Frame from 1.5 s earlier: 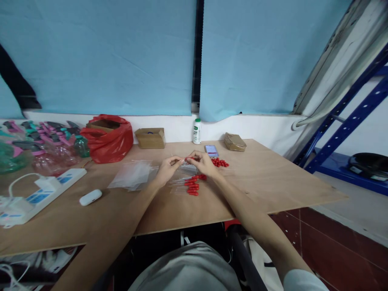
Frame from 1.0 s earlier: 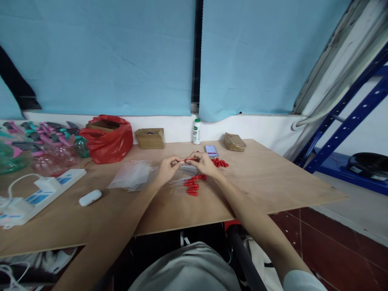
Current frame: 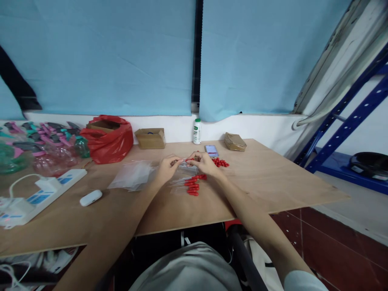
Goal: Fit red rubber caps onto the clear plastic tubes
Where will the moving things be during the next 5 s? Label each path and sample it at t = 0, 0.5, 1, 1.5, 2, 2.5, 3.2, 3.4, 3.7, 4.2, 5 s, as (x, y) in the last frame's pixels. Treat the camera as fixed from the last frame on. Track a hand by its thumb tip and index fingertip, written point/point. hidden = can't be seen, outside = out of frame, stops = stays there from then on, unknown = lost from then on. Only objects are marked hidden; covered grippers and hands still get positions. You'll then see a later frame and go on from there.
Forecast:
red rubber cap: (186, 161) (186, 162) (187, 161) (188, 159) (186, 160) (187, 160) (197, 166) (197, 165) (198, 165) (199, 165) (201, 164)
clear plastic tube: (179, 162) (180, 162) (180, 162) (180, 161) (180, 162) (180, 162) (189, 166) (190, 166) stops
left hand: (183, 160)/(184, 163) (183, 161)/(184, 163) (184, 161)/(186, 164) (184, 161)/(185, 161) (184, 162)/(184, 162) (185, 162)/(184, 163) (184, 173)/(186, 175) (182, 171)/(188, 173) (186, 174)/(186, 174) (186, 174)/(185, 174) (180, 168)/(182, 169)
right hand: (186, 163)/(188, 162) (186, 165)/(189, 162) (186, 165)/(188, 163) (188, 162)/(187, 159) (188, 162)/(188, 161) (188, 162)/(188, 161) (193, 171)/(194, 173) (194, 170)/(195, 172) (192, 170)/(196, 172) (193, 163)/(199, 167) (199, 172)/(198, 173)

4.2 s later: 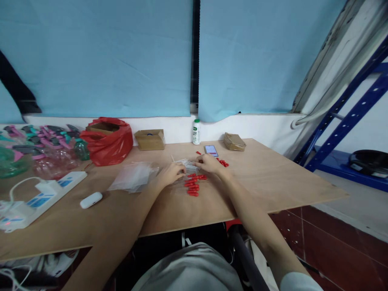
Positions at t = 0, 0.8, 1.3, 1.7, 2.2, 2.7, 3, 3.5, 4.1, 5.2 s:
red rubber cap: (198, 153) (198, 153) (198, 153) (198, 153) (198, 153) (198, 151) (198, 151) (193, 161) (191, 163) (191, 165)
left hand: (186, 175)/(185, 175) (180, 169)/(182, 170) (179, 164)/(183, 164) (183, 164)/(183, 169) (184, 165)/(185, 170) (185, 166)/(185, 170) (184, 165)/(185, 168) (182, 161)/(185, 164) (186, 164)/(188, 165) (185, 166)/(190, 165)
right hand: (193, 164)/(199, 167) (199, 172)/(198, 173) (204, 165)/(206, 165) (208, 169)/(208, 164) (202, 160)/(205, 160) (198, 156)/(196, 154) (202, 152)/(197, 150) (191, 163)/(190, 163) (188, 166)/(191, 167) (189, 165)/(193, 168)

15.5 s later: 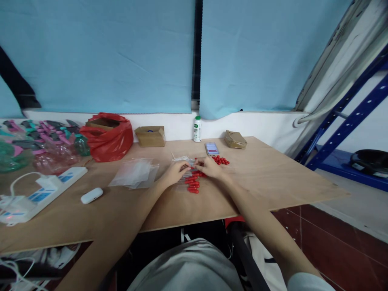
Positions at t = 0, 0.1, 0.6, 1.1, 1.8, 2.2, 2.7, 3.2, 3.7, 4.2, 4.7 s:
red rubber cap: hidden hidden hidden hidden hidden (202, 155) (196, 160) (192, 162) stops
left hand: (190, 167)/(191, 169) (187, 165)/(190, 168) (185, 170)/(185, 171) (185, 171)/(186, 172) (181, 171)/(183, 171) (182, 163)/(183, 162) (187, 162)/(189, 165) (188, 163)/(192, 164) (189, 164)/(193, 166) (187, 162)/(188, 165) (188, 161)/(185, 163)
right hand: (195, 166)/(195, 169) (196, 167)/(195, 169) (198, 165)/(200, 169) (205, 163)/(209, 164) (204, 162)/(206, 162) (201, 159)/(198, 155) (194, 162)/(196, 159) (193, 164)/(196, 162) (192, 165)/(194, 165) (191, 165)/(192, 162) (191, 163)/(192, 161)

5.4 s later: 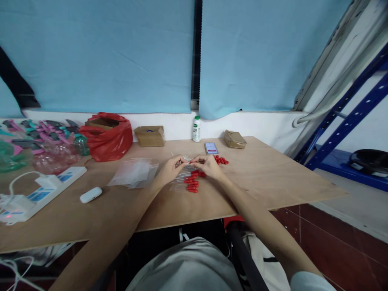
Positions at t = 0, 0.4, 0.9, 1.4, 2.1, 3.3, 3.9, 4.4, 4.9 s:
red rubber cap: (192, 162) (192, 163) (191, 160) (192, 160) (191, 161) (192, 162) (193, 163) (199, 166) hidden
right hand: (191, 165)/(191, 164) (191, 166)/(190, 166) (192, 161)/(191, 159) (192, 162)/(193, 161) (192, 164)/(192, 163) (192, 164)/(192, 163) (193, 162)/(193, 164) (196, 168)/(196, 169) (204, 157)/(204, 161)

